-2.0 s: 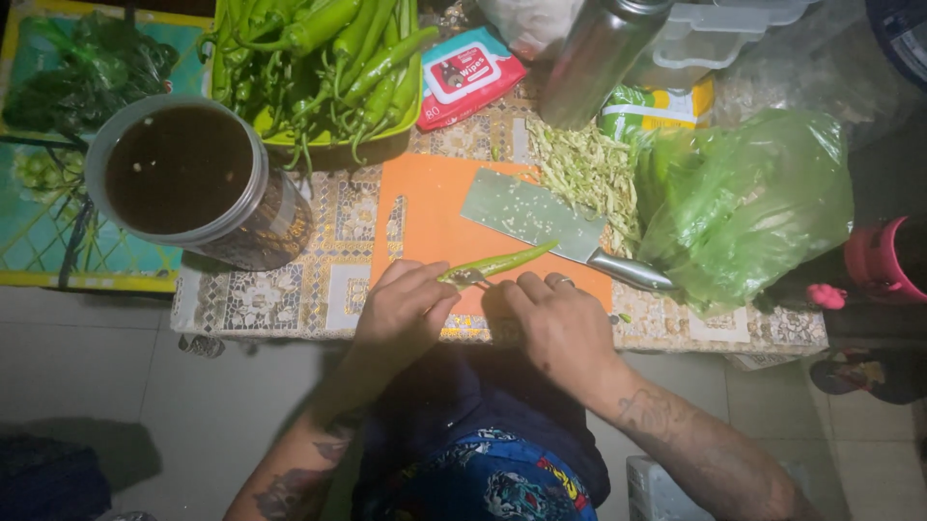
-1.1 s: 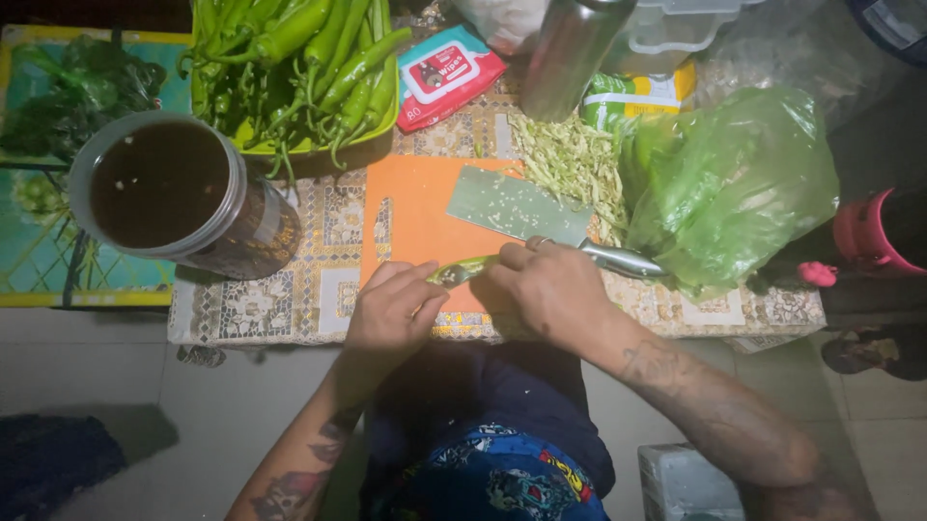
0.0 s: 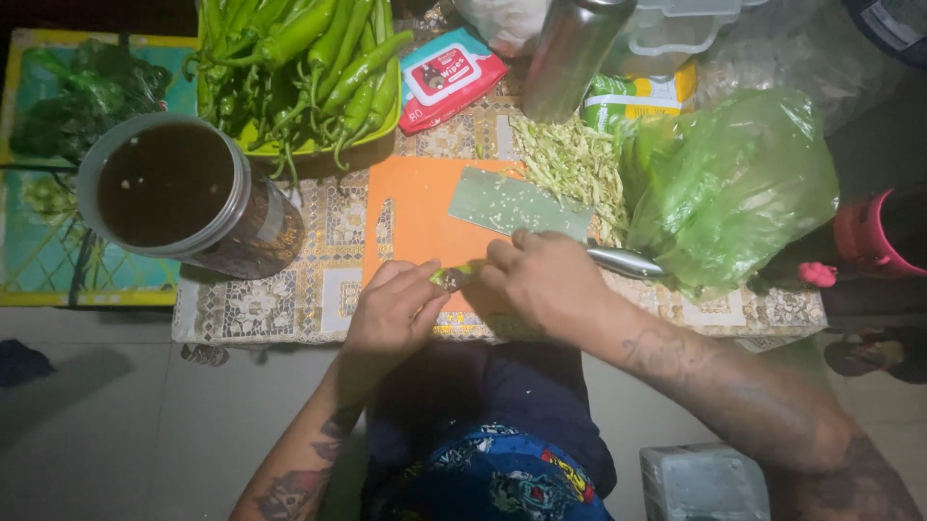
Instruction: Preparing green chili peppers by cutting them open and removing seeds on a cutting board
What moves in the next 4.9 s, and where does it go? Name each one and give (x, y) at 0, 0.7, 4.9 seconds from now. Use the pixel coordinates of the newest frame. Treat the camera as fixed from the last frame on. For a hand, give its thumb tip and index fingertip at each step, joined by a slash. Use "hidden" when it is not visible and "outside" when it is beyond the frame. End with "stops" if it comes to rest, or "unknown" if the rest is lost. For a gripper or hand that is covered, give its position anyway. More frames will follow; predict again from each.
slit green chili pepper: (461, 271) (468, 272) (500, 258)
small metal spoon: (461, 279) (471, 277) (574, 263)
left hand: (449, 295)/(444, 299) (445, 296)/(442, 295) (51, 191)/outside
right hand: (504, 277)/(499, 275) (508, 295)/(509, 288) (592, 311)/(589, 294)

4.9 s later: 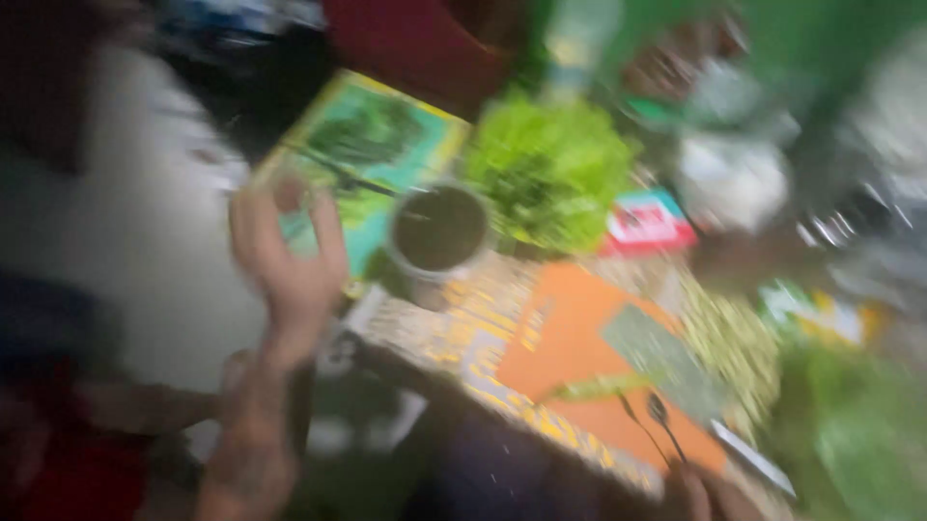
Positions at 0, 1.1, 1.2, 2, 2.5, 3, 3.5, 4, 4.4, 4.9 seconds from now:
small metal spoon: (668, 428) (631, 407) (626, 408) (610, 416) (614, 412) (627, 416) (682, 410) (720, 381) (681, 383) (698, 379)
left hand: (325, 198)/(284, 161) (559, 413)/(563, 405) (559, 412)/(562, 405) (571, 412)/(563, 410) (577, 410)/(573, 407) (564, 408)/(562, 410) (574, 423)/(560, 432) (576, 431)/(563, 431) (571, 422)/(562, 427) (566, 419)/(559, 427)
right hand: (670, 485)/(671, 466) (688, 443)/(687, 450) (676, 446)/(679, 451) (672, 446)/(668, 447) (678, 452)/(667, 443) (687, 454)/(675, 450) (710, 445)/(704, 430) (640, 385)/(672, 392) (620, 386)/(637, 393) (642, 378)/(659, 393)

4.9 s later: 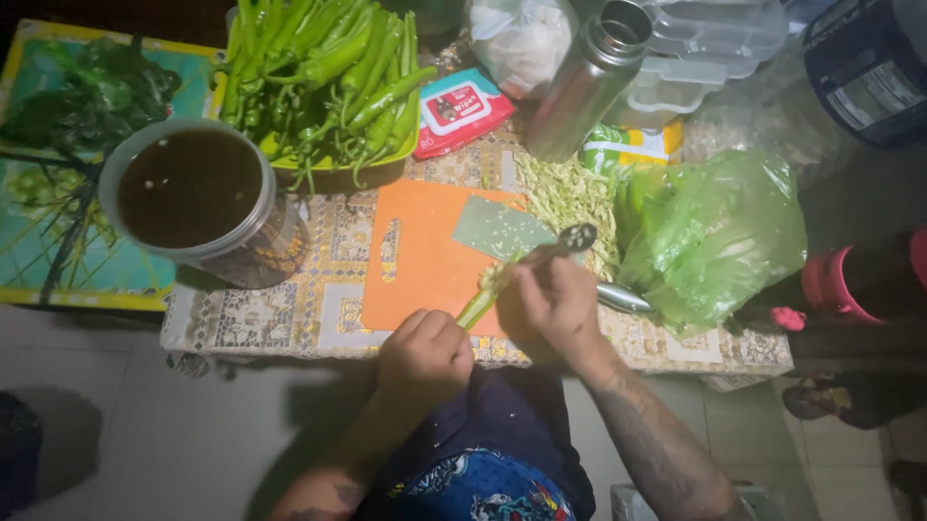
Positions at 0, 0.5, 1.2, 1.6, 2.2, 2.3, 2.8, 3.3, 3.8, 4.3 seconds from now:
slit green chili pepper: (481, 302) (485, 298) (480, 305) (477, 311) (458, 329) (450, 334) (434, 316) (413, 327) (401, 336) (380, 323)
small metal spoon: (559, 247) (575, 240) (586, 217) (590, 216) (606, 218) (626, 201) (472, 298) (467, 285) (501, 259) (524, 257)
left hand: (453, 335)/(451, 345) (443, 349)/(450, 368) (438, 346)/(443, 380) (441, 354)/(442, 376) (427, 372)/(421, 401) (418, 379)/(411, 406) (399, 351)/(400, 387) (385, 366)/(389, 376) (366, 375)/(376, 384) (362, 365)/(360, 357)
right hand: (512, 267)/(532, 274) (533, 258)/(532, 263) (542, 237)/(544, 239) (548, 236)/(551, 242) (556, 233)/(556, 228) (585, 230)/(578, 234) (504, 327)/(493, 306) (511, 318)/(488, 290) (533, 287)/(531, 294) (563, 283)/(550, 277)

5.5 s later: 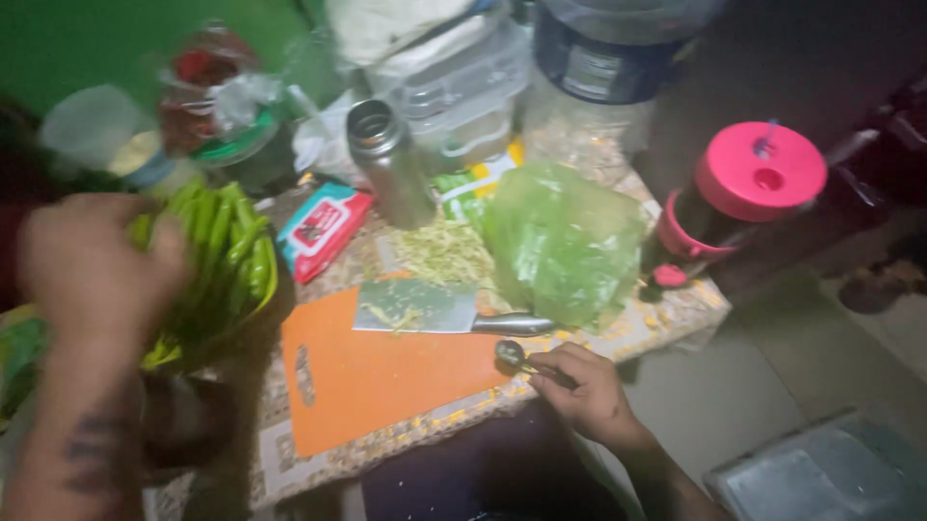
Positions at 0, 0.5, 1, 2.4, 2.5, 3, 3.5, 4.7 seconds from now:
small metal spoon: (530, 366) (690, 261) (920, 255) (843, 271) (828, 260) (680, 239) (552, 261) (460, 318)
green plastic bag: (565, 243) (590, 241) (602, 253) (601, 245) (587, 239) (519, 247) (478, 237) (472, 256)
bunch of green chili peppers: hidden hidden hidden (568, 251) (551, 240) (300, 194) (232, 234) (267, 380)
curved green chili pepper: hidden hidden hidden hidden hidden (336, 231) (292, 265) (332, 380)
left hand: (179, 229)/(167, 215) (572, 269)/(559, 264) (602, 254)/(615, 254) (558, 230)/(586, 212) (518, 223)/(553, 199) (251, 193)/(226, 168) (160, 256)/(144, 240) (272, 467)/(291, 430)
right hand: (534, 376)/(533, 359) (651, 283)/(644, 277) (734, 264)/(718, 251) (721, 280)/(709, 271) (714, 271)/(703, 262) (637, 252)/(630, 252) (567, 281)/(568, 286) (512, 334)/(499, 309)

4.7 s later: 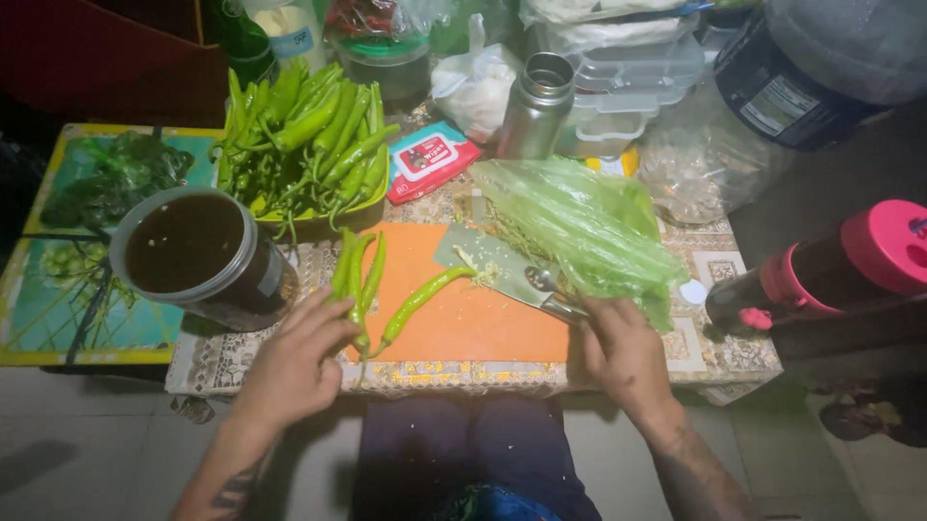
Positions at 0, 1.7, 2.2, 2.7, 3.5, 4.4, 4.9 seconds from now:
bunch of green chili peppers: (356, 278) (338, 297) stops
left hand: (328, 360)/(356, 333) (585, 512)/(601, 506) unknown
right hand: (582, 327)/(578, 300) (551, 413)/(542, 390) unknown

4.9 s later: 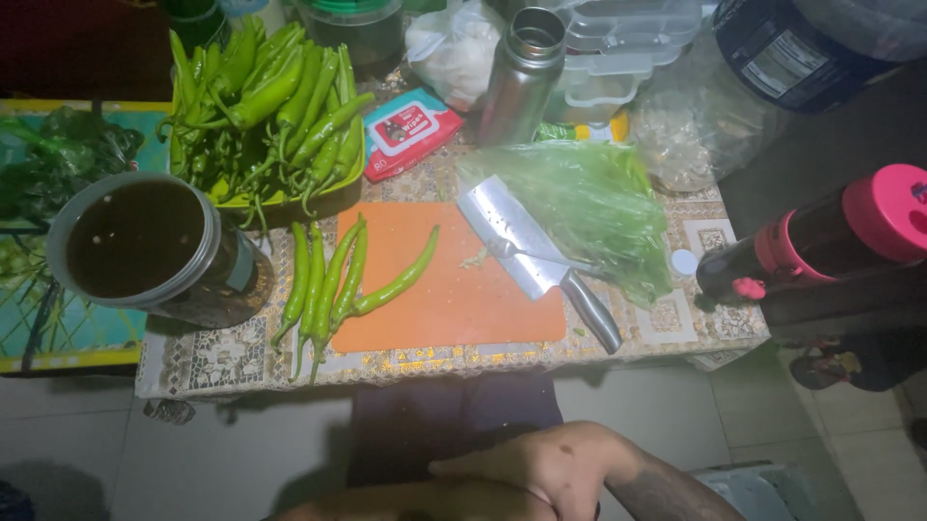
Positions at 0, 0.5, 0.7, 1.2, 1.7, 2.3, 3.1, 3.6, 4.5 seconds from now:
steel cleaver: (533, 258) (533, 258) (533, 258) (532, 254) (546, 237) (487, 256) (461, 268) (495, 255) (453, 296)
curved green chili pepper: (403, 281) (403, 281) (403, 281) (423, 262) (440, 257) (436, 271) (436, 287) (447, 280) (454, 269)
left hand: (650, 430)/(639, 448) (604, 419)/(615, 452) (547, 454)/(565, 466) (391, 306)/(409, 270) (443, 301)/(451, 267) (413, 313)/(434, 284) (404, 328)/(438, 297) (436, 310)/(448, 293) (432, 308)/(431, 299)
right hand: outside/(528, 480) (588, 493)/(584, 473) (565, 495)/(529, 451) (579, 322)/(579, 262) (578, 287)/(582, 251) (543, 336)/(525, 269) (540, 362)/(499, 287) (530, 310)/(533, 272) (514, 379)/(496, 311)

